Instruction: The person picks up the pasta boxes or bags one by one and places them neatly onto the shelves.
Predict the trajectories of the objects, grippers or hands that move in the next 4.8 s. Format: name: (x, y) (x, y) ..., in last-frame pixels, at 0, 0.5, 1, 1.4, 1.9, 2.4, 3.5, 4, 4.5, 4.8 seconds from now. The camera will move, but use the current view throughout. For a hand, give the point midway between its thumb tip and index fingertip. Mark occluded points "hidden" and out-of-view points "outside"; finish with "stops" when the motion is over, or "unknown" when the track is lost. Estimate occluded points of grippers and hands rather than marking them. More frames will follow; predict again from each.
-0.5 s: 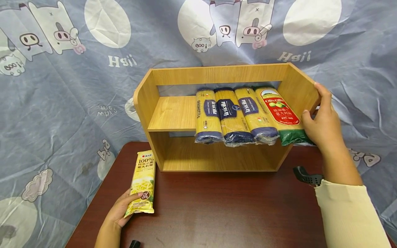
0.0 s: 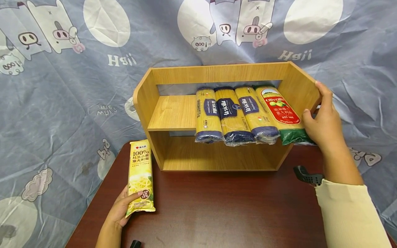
yellow spaghetti bag with 100% label: (141, 177) (137, 171) (134, 168) (131, 168) (135, 167) (146, 164) (162, 156) (163, 155) (164, 152) (165, 147)
left hand: (145, 186) (142, 184) (143, 185) (144, 187) (147, 186) (155, 185) (167, 176) (167, 171) (167, 165) (165, 159)

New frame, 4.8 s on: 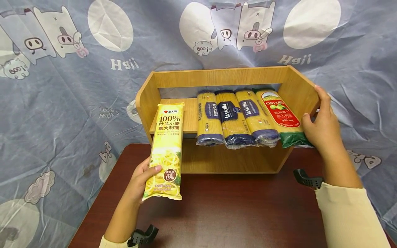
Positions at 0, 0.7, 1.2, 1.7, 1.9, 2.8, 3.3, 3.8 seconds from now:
yellow spaghetti bag with 100% label: (167, 149) (170, 137) (170, 135) (171, 135) (171, 135) (178, 128) (184, 121) hidden
left hand: (167, 161) (168, 148) (163, 144) (159, 156) (162, 157) (171, 146) (179, 137) unknown

